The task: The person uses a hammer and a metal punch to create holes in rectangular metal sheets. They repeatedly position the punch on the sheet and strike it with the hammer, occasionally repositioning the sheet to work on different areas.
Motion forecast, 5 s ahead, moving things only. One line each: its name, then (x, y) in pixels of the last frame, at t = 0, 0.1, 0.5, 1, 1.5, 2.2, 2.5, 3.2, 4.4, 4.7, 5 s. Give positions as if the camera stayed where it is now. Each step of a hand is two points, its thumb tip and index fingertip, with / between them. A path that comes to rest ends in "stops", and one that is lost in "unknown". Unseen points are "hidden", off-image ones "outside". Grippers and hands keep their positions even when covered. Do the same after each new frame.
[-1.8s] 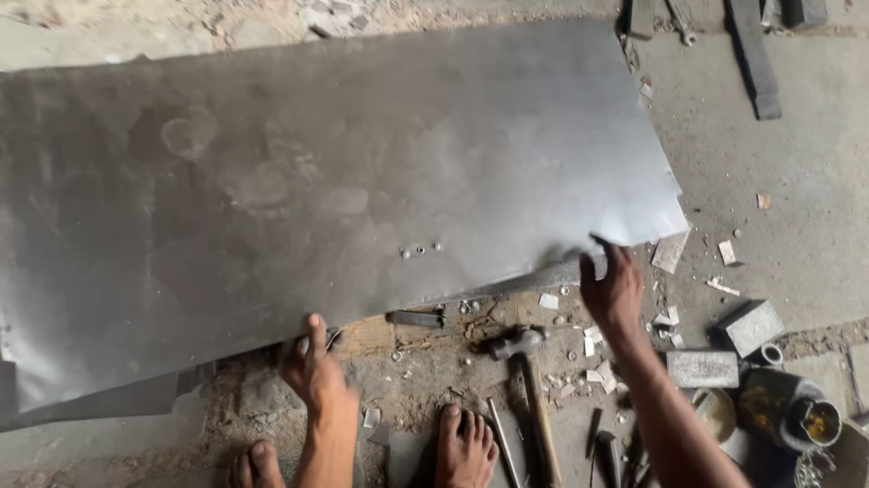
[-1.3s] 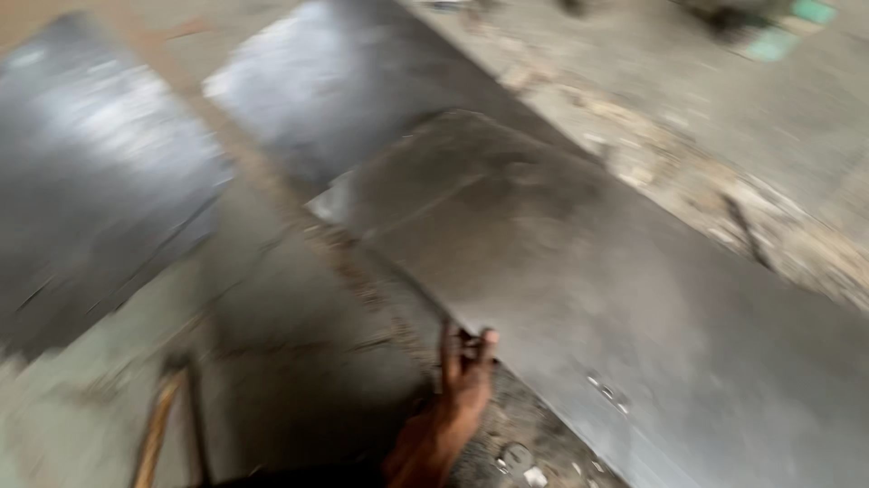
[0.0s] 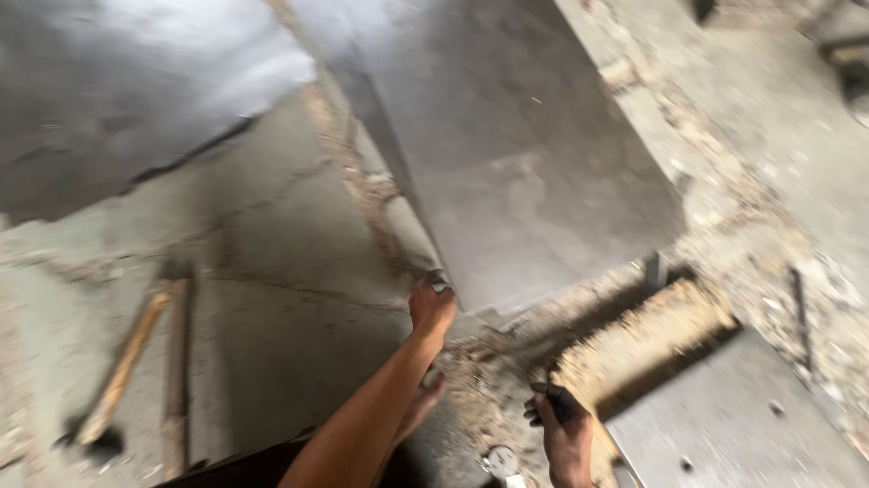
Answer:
slim steel punch: outside outside outside outside outside outside outside outside outside (781, 427) (792, 420)
notched gray metal sheet: (489, 115) (489, 115) (489, 115) (497, 130) (508, 158) outside outside outside outside outside outside
left hand: (445, 289)/(440, 274) (459, 295)/(449, 284) (458, 298)/(444, 282) (469, 286)/(443, 267) (443, 314)/(444, 322) (638, 327)/(614, 299) (751, 399)/(742, 367) (767, 464)/(768, 471) outside (657, 413)/(645, 407) (666, 410)/(651, 397)
right hand: (538, 397)/(533, 389) (554, 406)/(550, 395) (531, 373)/(531, 353) (532, 332)/(520, 321) (662, 336)/(628, 322) outside outside outside outside outside outside

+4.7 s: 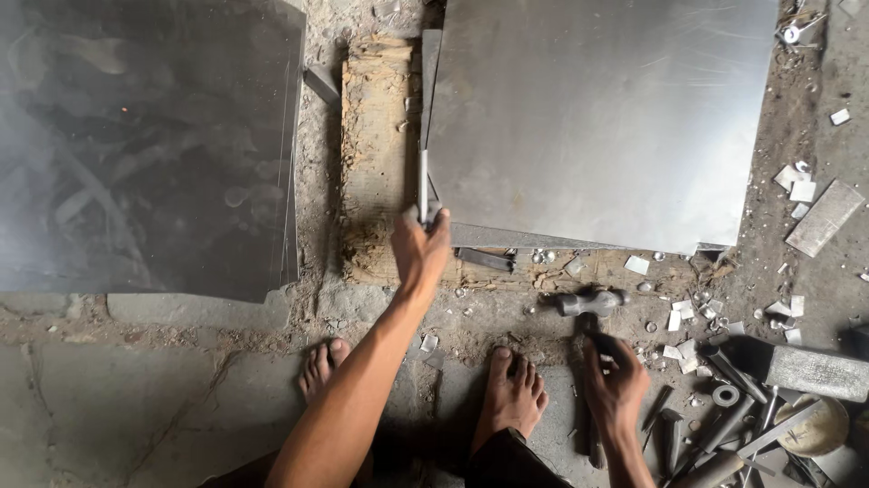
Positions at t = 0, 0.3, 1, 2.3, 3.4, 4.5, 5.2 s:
ball-peen hammer with wooden handle: (592, 355) (592, 355) (592, 355) (592, 355) (615, 266) (690, 305) (502, 233)
slim steel punch: (424, 192) (426, 176) (426, 149) (459, 145) (500, 200) (545, 192) (404, 139)
notched gray metal sheet: (597, 95) (601, 100) (600, 97) (620, 97) (614, 72) stops
left hand: (439, 212)/(435, 211) (444, 200)/(432, 198) (454, 182)/(445, 183) (472, 177)/(453, 186) (506, 197)/(521, 182) (511, 206)/(524, 186) (446, 153)/(436, 130)
right hand: (588, 344)/(587, 335) (600, 363)/(599, 355) (607, 375)/(608, 368) (605, 387)/(613, 376) (655, 329)/(682, 290) (667, 389)/(710, 335) (523, 278)/(539, 243)

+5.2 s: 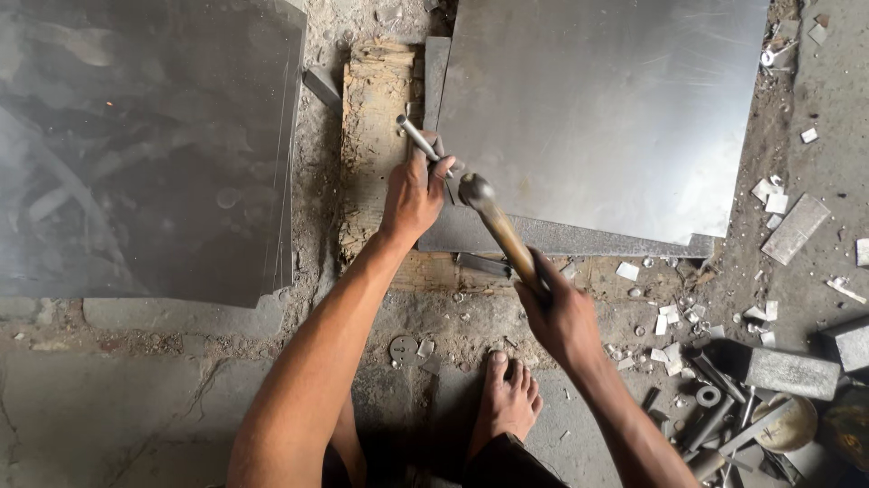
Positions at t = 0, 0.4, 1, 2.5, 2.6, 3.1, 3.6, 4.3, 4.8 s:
ball-peen hammer with wooden handle: (506, 237) (581, 320) (721, 333) (670, 373) (670, 373) (670, 373) (703, 378) (756, 227) (738, 236)
slim steel punch: (425, 146) (405, 155) (449, 150) (274, 214) (262, 206) (486, 181) (623, 168) (616, 169) (614, 166)
notched gray metal sheet: (600, 88) (600, 88) (635, 60) (524, 18) (505, 9) (404, 2) (486, 46) (539, 47) (539, 47)
left hand: (447, 159)/(437, 136) (431, 176)/(427, 164) (476, 179)/(438, 164) (297, 222)/(294, 217) (282, 216)/(278, 209) (480, 202)/(471, 181) (624, 203)/(642, 146) (615, 202)/(628, 148) (611, 203)/(628, 145)
right hand: (524, 281)/(538, 246) (573, 362)/(586, 340) (684, 373)/(706, 352) (549, 255)/(545, 256) (472, 263)/(472, 257) (532, 362)/(546, 328) (637, 399)/(673, 372) (689, 273)/(722, 244) (674, 288)/(708, 259)

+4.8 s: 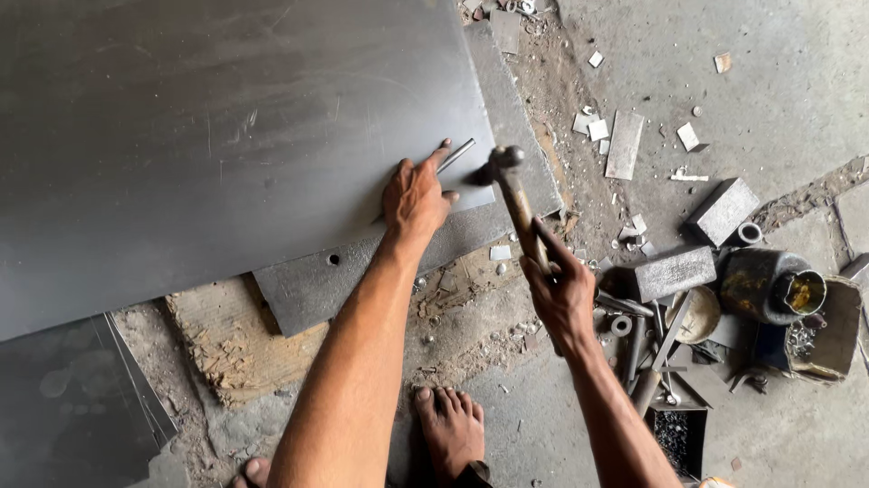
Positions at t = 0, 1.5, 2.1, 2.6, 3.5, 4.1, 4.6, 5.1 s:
ball-peen hammer with wooden handle: (520, 217) (516, 106) (523, 337) stops
slim steel punch: (437, 168) (444, 191) (226, 285) (168, 275) (203, 357) (364, 377) (233, 297) (266, 269)
notched gray metal sheet: (217, 136) (217, 136) (124, 127) (120, 160) outside outside outside outside
left hand: (451, 202)/(439, 145) (436, 215)/(441, 174) (255, 263)/(254, 281) (204, 268)/(192, 282) (220, 366)/(210, 360) (344, 388)/(336, 331) (245, 291)/(247, 277) (263, 259)/(227, 261)
right hand: (526, 265)/(544, 225) (515, 142)/(525, 103) (568, 303)/(574, 292) (506, 160)/(505, 165) (322, 410)/(338, 422) (365, 467)/(356, 446) (348, 481)/(360, 467) (368, 460)/(370, 444)

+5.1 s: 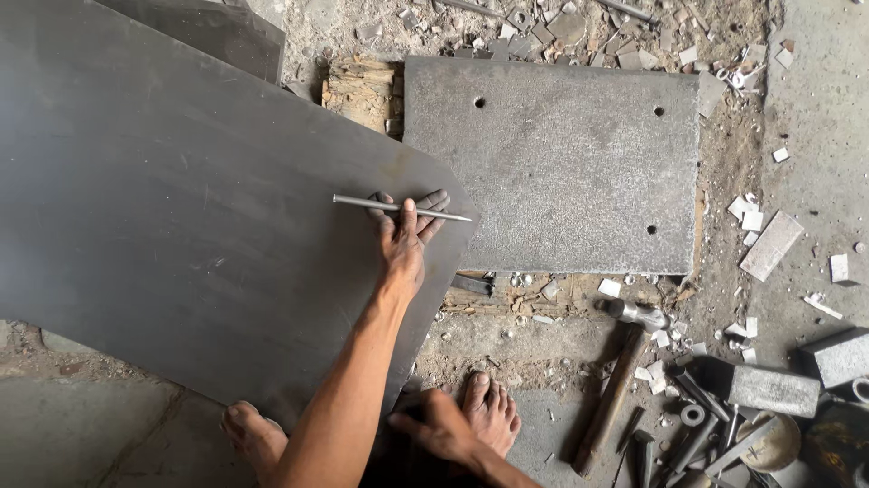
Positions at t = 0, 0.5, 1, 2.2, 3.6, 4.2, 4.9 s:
ball-peen hammer with wooden handle: (619, 375) (620, 373) (748, 362) (655, 313) (537, 218) (569, 316) (569, 316)
slim steel punch: (401, 209) (408, 204) (502, 227) (520, 241) (396, 184) (485, 361) hidden
notched gray metal sheet: (190, 210) (190, 210) (190, 210) (190, 210) (190, 210) (190, 210) (218, 199)
left hand: (408, 199)/(368, 188) (435, 198)/(415, 180) (480, 218)/(510, 202) (510, 231)/(531, 226) (428, 167)/(417, 168) (496, 309)/(491, 299) (212, 323)/(222, 345)
right hand: (405, 416)/(409, 403) (601, 399)/(622, 382) (687, 399)/(722, 340) (641, 383)/(678, 321) (542, 263)/(555, 223) (569, 328)/(578, 300) (415, 347)/(383, 305)

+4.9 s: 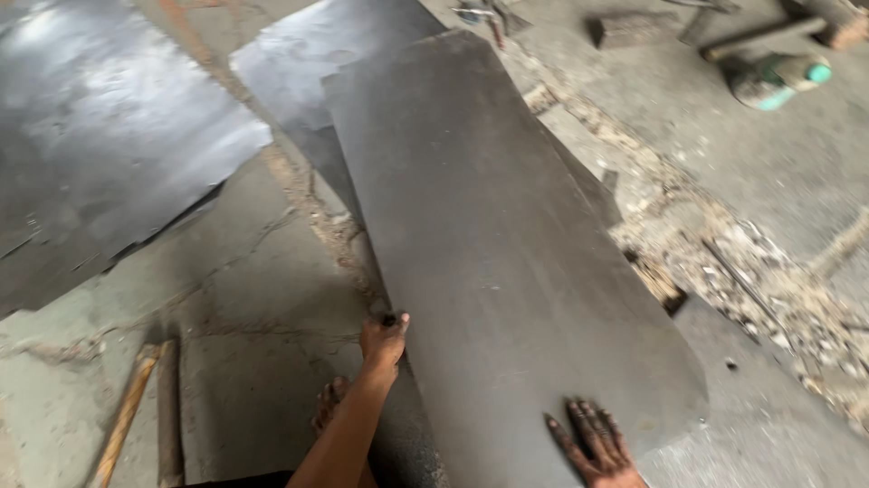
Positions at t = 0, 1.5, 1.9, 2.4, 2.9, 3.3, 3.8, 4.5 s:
notched gray metal sheet: (502, 258) (421, 231) (414, 218) (444, 217) (362, 146) outside (24, 187) (24, 187)
smudged dark gray metal sheet: (306, 68) (306, 68) (306, 68) (306, 68) (306, 68) (306, 68) (378, 149) (386, 154)
left hand: (405, 316)/(397, 335) (609, 370)/(625, 318) (552, 344)/(547, 303) (374, 329)/(347, 349) (294, 283)/(290, 296) outside (372, 316)/(366, 303) (372, 332)/(381, 343)
right hand: (550, 468)/(554, 414) outside (578, 457)/(582, 447) (540, 365)/(541, 333) (396, 269)/(393, 249) (235, 285)/(230, 267) (466, 426)/(465, 414) (552, 365)/(537, 354)

